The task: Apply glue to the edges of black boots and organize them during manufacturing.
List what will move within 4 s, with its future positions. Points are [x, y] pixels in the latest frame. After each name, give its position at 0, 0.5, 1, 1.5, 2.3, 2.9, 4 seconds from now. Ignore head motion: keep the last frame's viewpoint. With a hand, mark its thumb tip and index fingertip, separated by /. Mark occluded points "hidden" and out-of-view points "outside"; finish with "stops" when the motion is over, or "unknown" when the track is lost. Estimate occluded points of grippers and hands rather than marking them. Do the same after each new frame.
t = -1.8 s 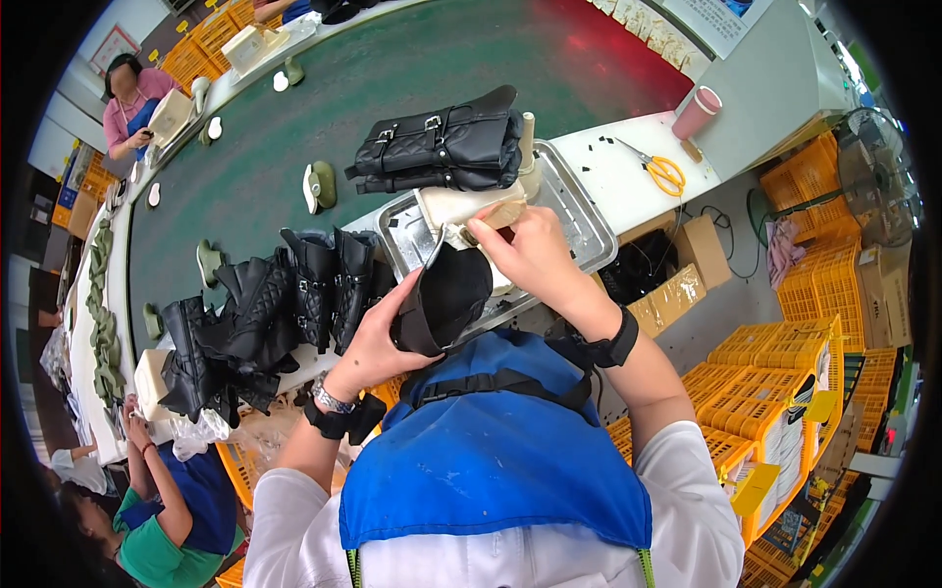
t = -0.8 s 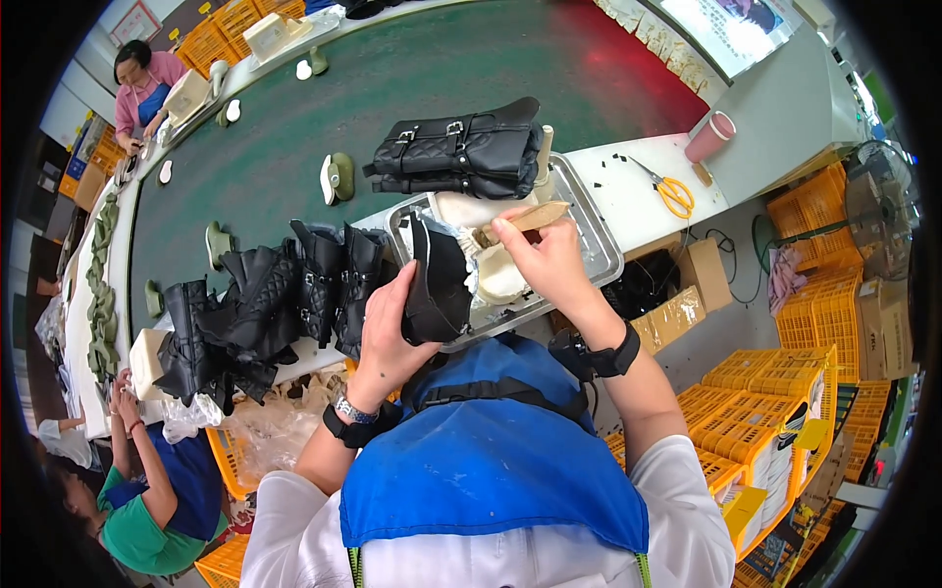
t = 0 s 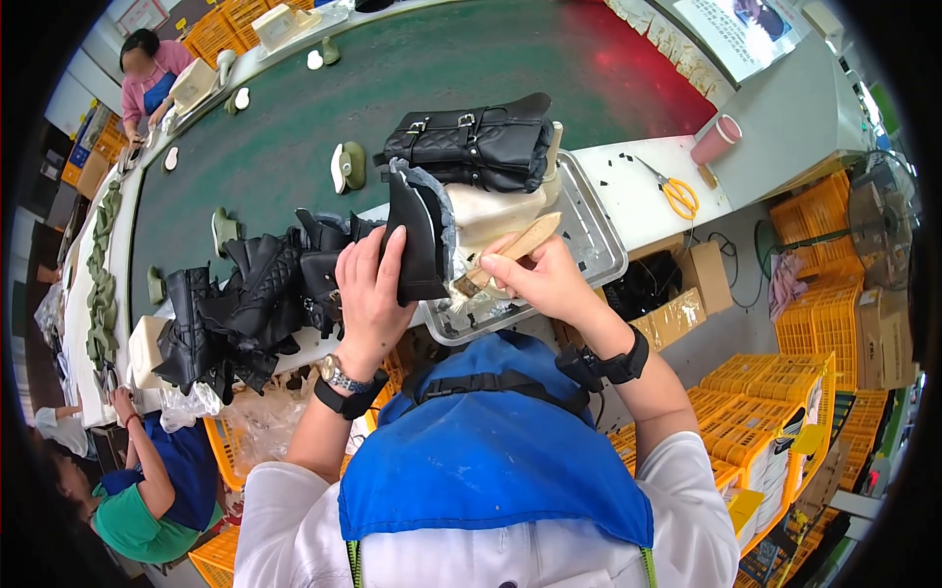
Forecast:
wooden glue brush: [509, 253] [567, 178] [450, 191] [485, 210] [537, 171] [507, 273] [629, 252]
black buckled boot upper: [405, 243] [392, 274] [425, 311] [432, 314] [414, 292] [370, 234] [265, 150]
left hand: [408, 286]/[394, 227] [357, 293]/[381, 255] [360, 267]/[397, 278] [361, 279]/[413, 289] [360, 314]/[402, 264] [374, 282]/[335, 253] [234, 146]/[238, 142]
right hand: [484, 265]/[482, 265] [561, 170]/[543, 170] [428, 207]/[421, 208] [462, 234]/[478, 234] [528, 168]/[515, 171] [484, 281]/[471, 276] [627, 246]/[621, 243]

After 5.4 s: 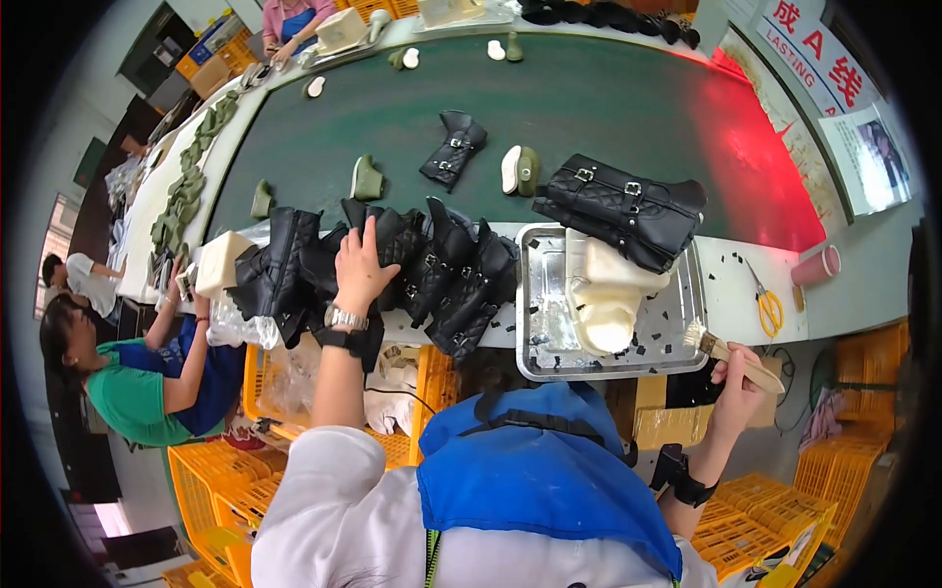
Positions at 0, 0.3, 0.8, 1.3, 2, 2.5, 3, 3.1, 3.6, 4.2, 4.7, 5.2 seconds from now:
wooden glue brush: [733, 357] [729, 350] [641, 326] [611, 327] [562, 360] [670, 342] [643, 323] [629, 327] [674, 313] [647, 324] [656, 312] [641, 302]
black buckled boot upper: [387, 247] [387, 250] [400, 269] [503, 271] [526, 285] [499, 309] [507, 321] [513, 328] [541, 353] stops
left hand: [396, 263]/[375, 214] [388, 268]/[364, 211] [379, 266]/[366, 195] [484, 305]/[478, 236] [525, 333]/[469, 236] [471, 350]/[498, 304] [478, 354]/[502, 311] [482, 356]/[509, 318] [498, 372]/[540, 347] [499, 387]/[544, 348] stops
right hand: [736, 351]/[731, 344] [732, 346]/[726, 336] [631, 310]/[611, 319] [578, 306]/[555, 317] [533, 336]/[526, 327] [670, 305]/[663, 336] [628, 325]/[630, 325] [616, 329]/[624, 333] [665, 307]/[652, 309] [626, 323]/[622, 317] [637, 312]/[634, 310] [619, 304]/[617, 297]

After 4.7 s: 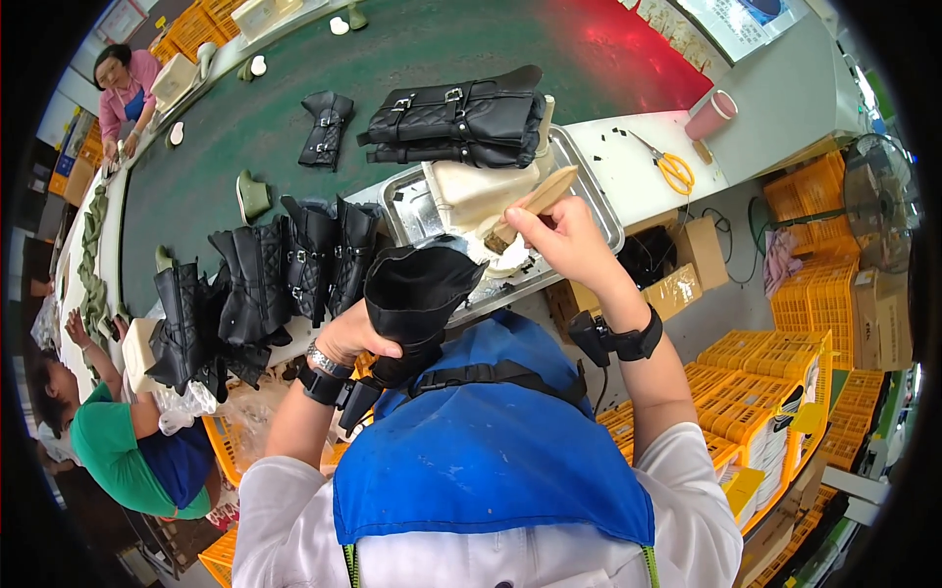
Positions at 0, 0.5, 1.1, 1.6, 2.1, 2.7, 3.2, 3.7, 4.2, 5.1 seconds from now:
wooden glue brush: [530, 207] [504, 203] [525, 184] [508, 185] [505, 223] [493, 216] [479, 253] [527, 203] [510, 237] [466, 208]
black buckled boot upper: [415, 304] [417, 300] [451, 281] [451, 290] [412, 244] [416, 251] [404, 231] [388, 238] [379, 287] [423, 307]
left hand: [401, 356]/[431, 290] [398, 356]/[435, 291] [437, 333]/[427, 238] [437, 345]/[426, 243] [425, 285]/[381, 214] [427, 290]/[388, 216] [414, 270]/[370, 209] [395, 279]/[367, 222] [333, 290]/[388, 272] [413, 297]/[442, 280]
right hand: [508, 215]/[507, 216] [478, 214]/[476, 209] [507, 191]/[505, 197] [491, 189]/[494, 193] [484, 231]/[482, 230] [473, 219]/[476, 214] [458, 268]/[458, 264] [533, 189]/[513, 202] [499, 244]/[517, 249] [441, 219]/[448, 210]

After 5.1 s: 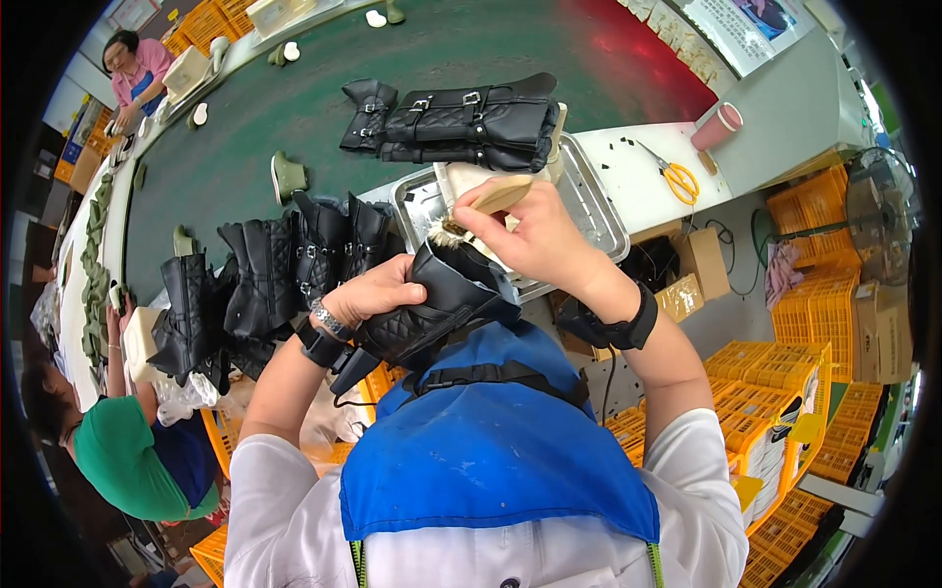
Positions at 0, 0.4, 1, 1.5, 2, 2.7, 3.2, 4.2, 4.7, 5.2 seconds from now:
wooden glue brush: [483, 207] [491, 213] [491, 212] [516, 218] [560, 204] [550, 194] [601, 195] [571, 259] [566, 252] [584, 230]
black buckled boot upper: [434, 304] [433, 311] [429, 305] [430, 293] [429, 256] [431, 254] [398, 295] [231, 149] [253, 167] [261, 176]
left hand: [426, 294]/[453, 280] [429, 309]/[457, 284] [421, 293]/[448, 274] [392, 298]/[433, 265] [418, 323]/[413, 237] [437, 308]/[402, 244] [335, 317]/[382, 262] [243, 169]/[222, 152] [271, 176]/[265, 161] [246, 229]/[229, 205]
right hand: [458, 217]/[464, 209] [473, 232]/[501, 235] [473, 226]/[479, 220] [496, 224]/[494, 222] [543, 206]/[537, 204] [527, 198]/[519, 196] [597, 186]/[581, 193] [559, 251]/[552, 257] [554, 246]/[549, 249] [575, 224]/[566, 225]

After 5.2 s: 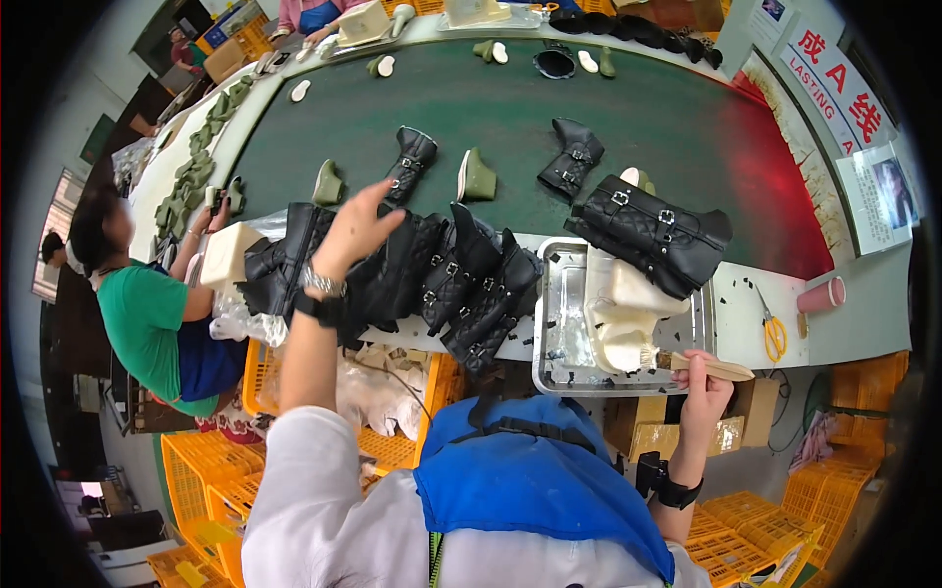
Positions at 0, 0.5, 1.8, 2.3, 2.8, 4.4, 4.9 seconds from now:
wooden glue brush: [698, 365] [706, 358] [570, 306] [678, 306] [704, 343] [713, 344] [676, 338]
black buckled boot upper: [397, 268] [387, 246] [552, 261] [588, 376] [619, 391] [565, 353] [560, 356]
left hand: [400, 217]/[390, 184] [381, 273]/[364, 248] [557, 326]/[527, 231] [519, 427]/[582, 334] [551, 432]/[609, 325] [521, 377]/[563, 367] [511, 386]/[559, 363]
right hand: [694, 358]/[685, 353] [694, 352]/[684, 345] [537, 320]/[545, 320] [634, 348]/[658, 321] [680, 343]/[689, 341] [690, 338]/[684, 334] [649, 335]/[650, 329]

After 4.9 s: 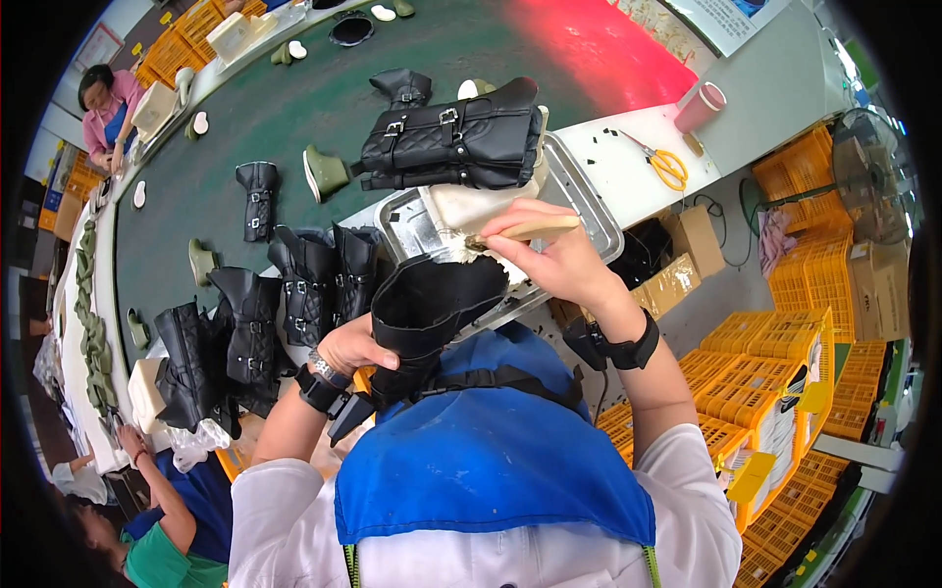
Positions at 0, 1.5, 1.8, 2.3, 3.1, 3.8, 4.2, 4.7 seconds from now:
wooden glue brush: [523, 231] [509, 225] [511, 194] [499, 242] [507, 235] [562, 153] [459, 188] [467, 209]
black buckled boot upper: [427, 313] [437, 265] [449, 275] [406, 243] [411, 242] [399, 289] [420, 316] [416, 321]
left hand: [393, 370]/[435, 318] [425, 315]/[423, 257] [436, 327]/[434, 266] [403, 294]/[380, 233] [402, 295]/[391, 237] [350, 294]/[382, 276] [372, 301]/[406, 277] [363, 308]/[394, 283]
right hand: [490, 245]/[488, 239] [492, 229]/[494, 226] [487, 199]/[492, 195] [472, 249]/[475, 247] [483, 236]/[482, 229] [558, 139]/[532, 144] [431, 196]/[427, 200] [443, 232]/[468, 239]

